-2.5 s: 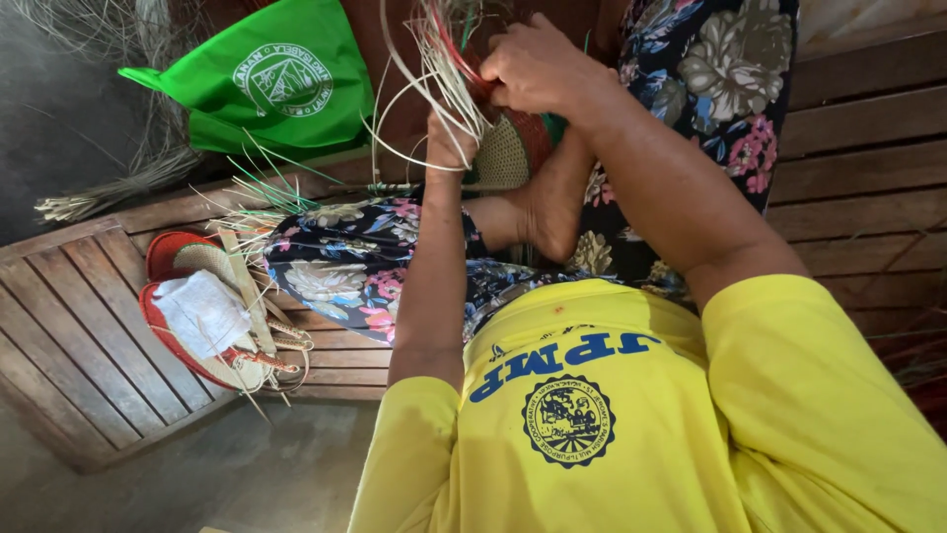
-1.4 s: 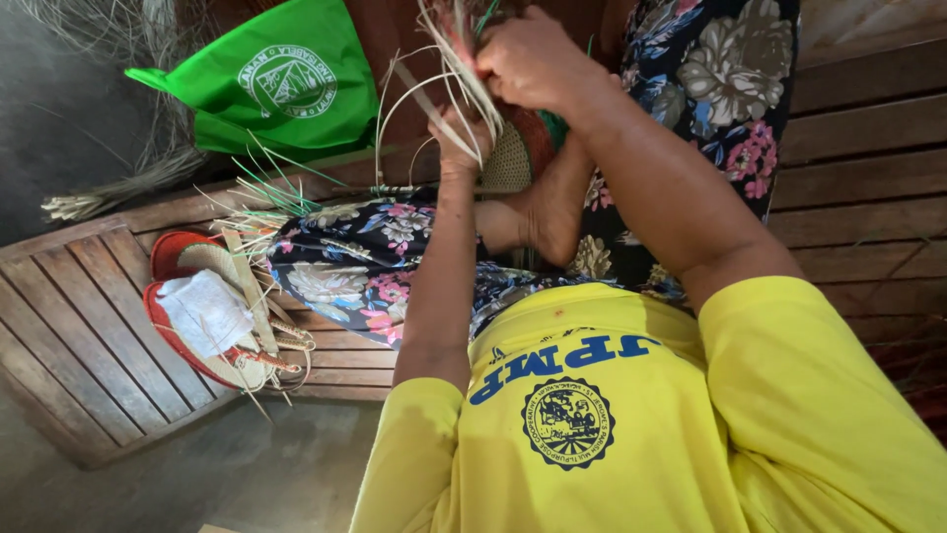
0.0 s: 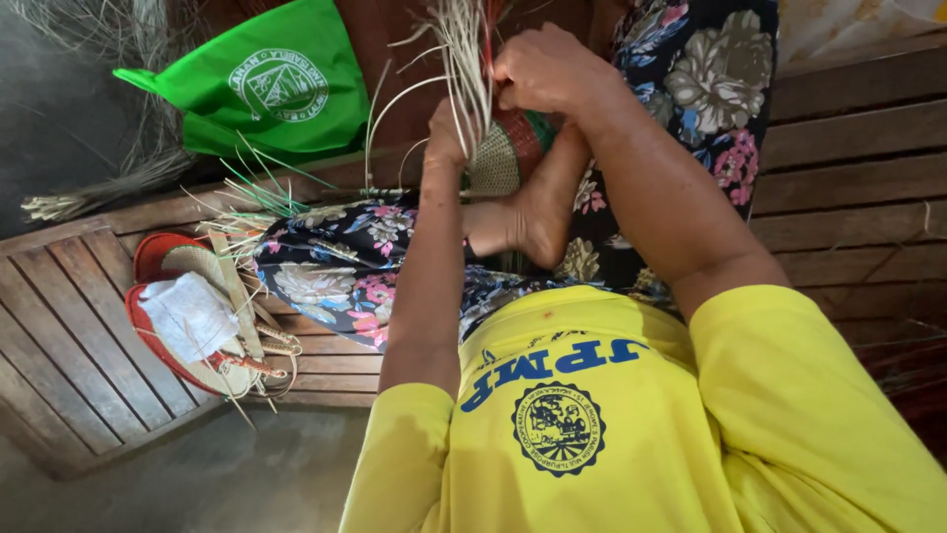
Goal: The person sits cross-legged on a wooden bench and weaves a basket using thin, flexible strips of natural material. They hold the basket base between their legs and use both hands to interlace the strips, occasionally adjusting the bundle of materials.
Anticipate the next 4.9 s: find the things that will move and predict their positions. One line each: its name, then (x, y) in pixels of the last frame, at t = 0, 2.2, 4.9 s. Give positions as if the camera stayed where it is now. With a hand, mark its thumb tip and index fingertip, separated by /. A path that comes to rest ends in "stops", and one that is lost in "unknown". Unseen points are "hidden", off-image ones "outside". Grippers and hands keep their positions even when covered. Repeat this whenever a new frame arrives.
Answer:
partly woven basket with cream, red and green strips: (500, 148) (494, 154) (443, 165)
left hand: (475, 112)/(473, 114) (496, 95)/(496, 87) unknown
right hand: (496, 100)/(503, 95) (472, 120)/(483, 119) (859, 215)/(920, 215)

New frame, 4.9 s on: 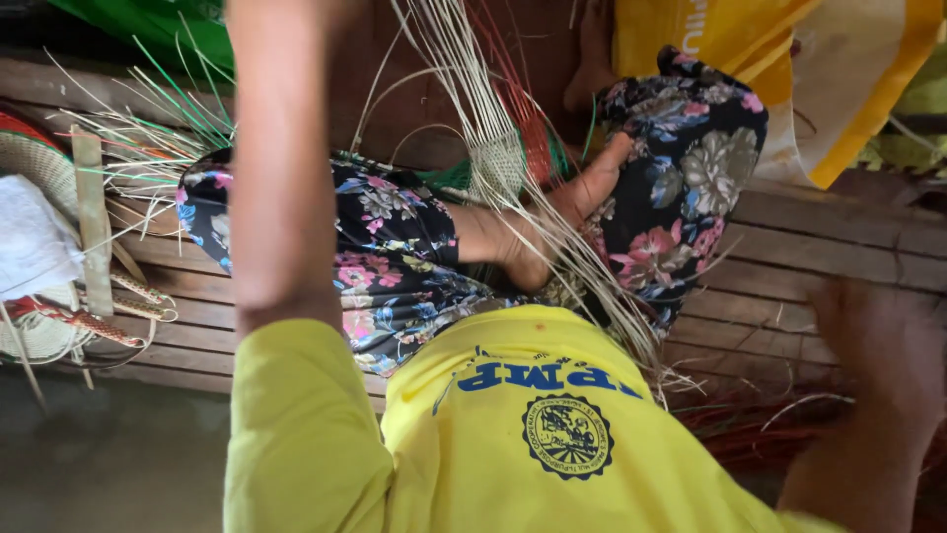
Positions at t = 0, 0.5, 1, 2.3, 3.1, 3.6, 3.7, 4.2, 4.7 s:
partly woven basket with cream, red and green strips: (506, 160) (506, 160) (513, 133) (499, 131) (479, 131) (493, 134) (489, 133) (486, 136) (496, 136)
right hand: (797, 294)/(824, 302) (537, 95)/(524, 85) unknown

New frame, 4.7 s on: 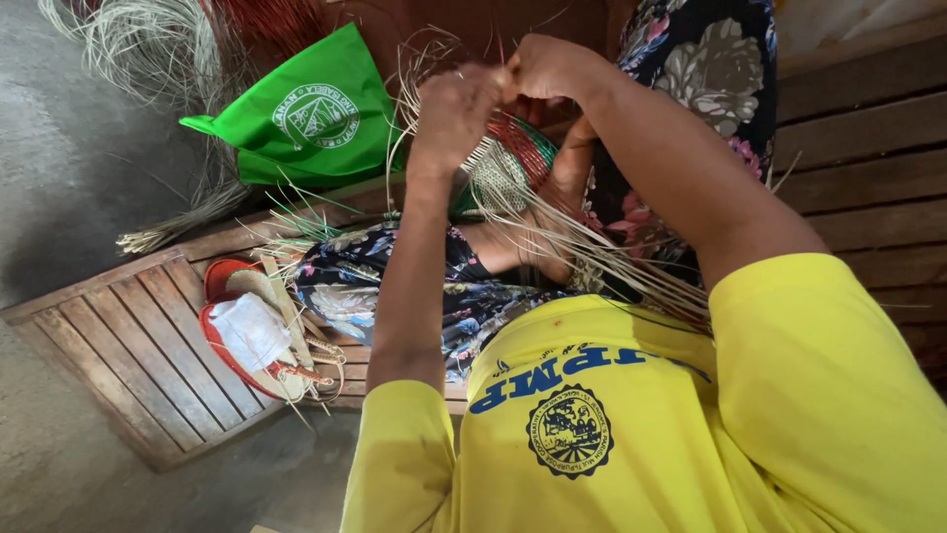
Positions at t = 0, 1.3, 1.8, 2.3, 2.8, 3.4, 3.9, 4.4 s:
partly woven basket with cream, red and green strips: (503, 166) (507, 167) (509, 171) (484, 161) (498, 142) (500, 144) (505, 127) (494, 123)
left hand: (501, 71)/(511, 100) (507, 75)/(492, 124) (479, 108)/(470, 115) (261, 193)/(265, 185) (475, 108)/(466, 116) (456, 152)/(458, 151) (418, 155)/(406, 164) (264, 276)/(269, 263)
right hand: (500, 89)/(519, 98) (511, 84)/(513, 90) (507, 115)/(503, 104) (483, 115)/(483, 90) (489, 98)/(494, 88) (484, 84)/(484, 71) (503, 66)/(506, 68) (485, 72)/(494, 71)

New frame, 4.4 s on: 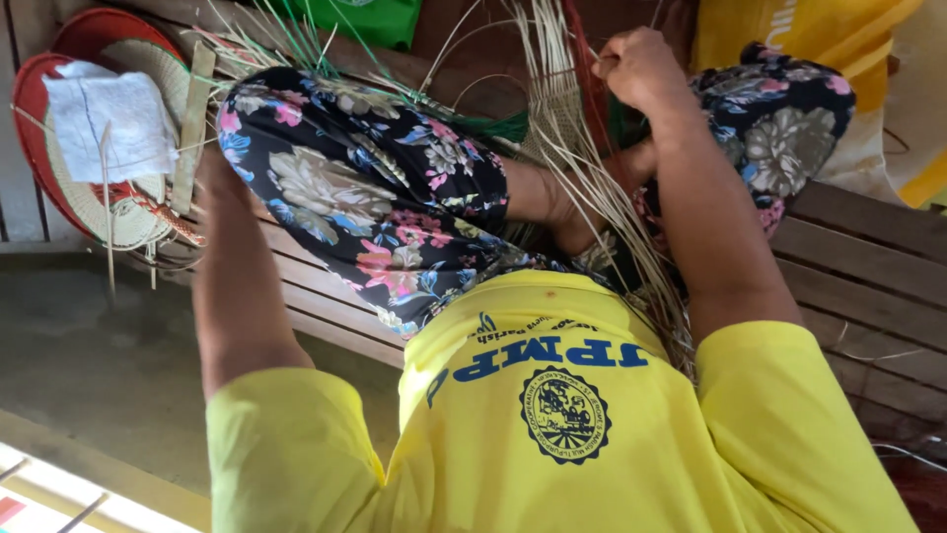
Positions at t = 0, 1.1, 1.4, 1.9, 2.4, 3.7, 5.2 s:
partly woven basket with cream, red and green strips: (568, 113) (587, 127) (588, 123) (584, 127) (582, 125) (565, 131) (561, 127)
left hand: (235, 104)/(244, 93) (494, 91)/(497, 94) (501, 87)/(503, 81) (498, 79)/(495, 88) (542, 92)/(537, 75) (542, 105)/(533, 88) (544, 98)/(529, 88)
right hand: (595, 65)/(598, 70) (621, 77)/(622, 68) (620, 75)/(621, 65) (616, 76)/(619, 73) (615, 80)/(619, 78) (548, 119)/(552, 99) (547, 102)/(570, 101)

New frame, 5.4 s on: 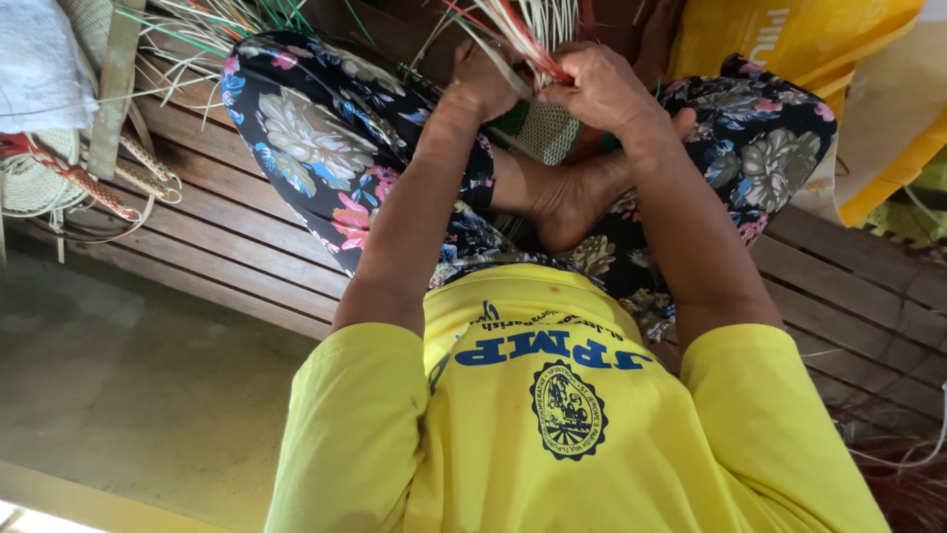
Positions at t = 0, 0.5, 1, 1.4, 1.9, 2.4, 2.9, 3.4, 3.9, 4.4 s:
partly woven basket with cream, red and green strips: (545, 118) (543, 124) (540, 126) (537, 129) (536, 130) (532, 136) stops
left hand: (540, 81)/(531, 65) (522, 105)/(516, 95) (517, 95)/(502, 85) (523, 93)/(499, 77) (510, 98)/(499, 81) (507, 97)/(493, 86) (516, 101)/(502, 104) (506, 97)/(495, 92) (509, 97)/(497, 86) (521, 101)/(510, 90)
right hand: (539, 95)/(566, 96) (532, 80)/(565, 85) (538, 85)/(561, 89) (530, 96)/(552, 95) (534, 90)/(546, 92) (525, 97)/(547, 96) (528, 82)/(545, 83) (534, 123)/(547, 108) (530, 102)/(545, 97) (528, 106)/(541, 103)

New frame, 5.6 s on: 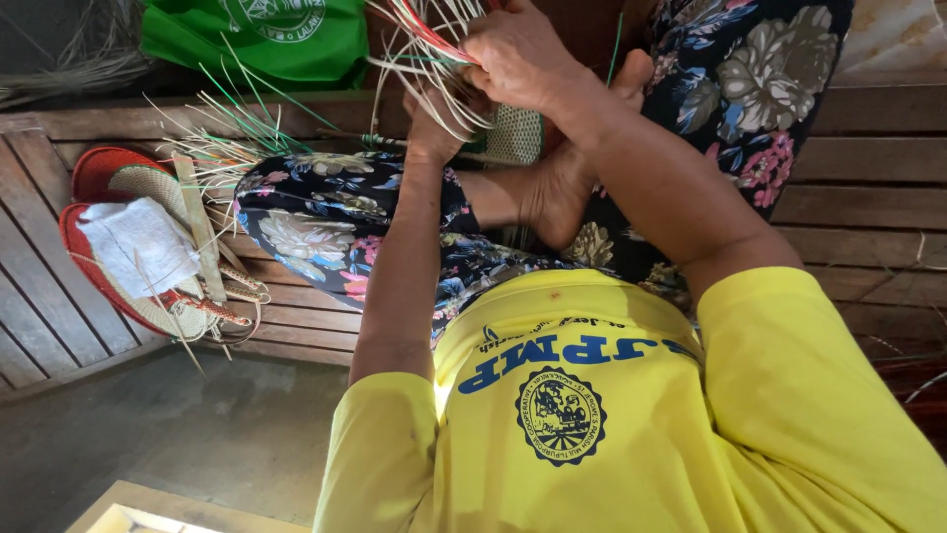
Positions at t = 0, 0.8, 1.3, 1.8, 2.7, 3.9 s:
left hand: (474, 98)/(471, 96) (483, 95)/(454, 64) (473, 97)/(467, 89) (487, 93)/(463, 86) (484, 96)/(474, 97) (489, 102)/(480, 104)
right hand: (471, 72)/(477, 62) (513, 106)/(505, 97) (487, 80)/(506, 72) (489, 93)/(498, 82) (496, 106)/(506, 97) (486, 91)/(499, 82)

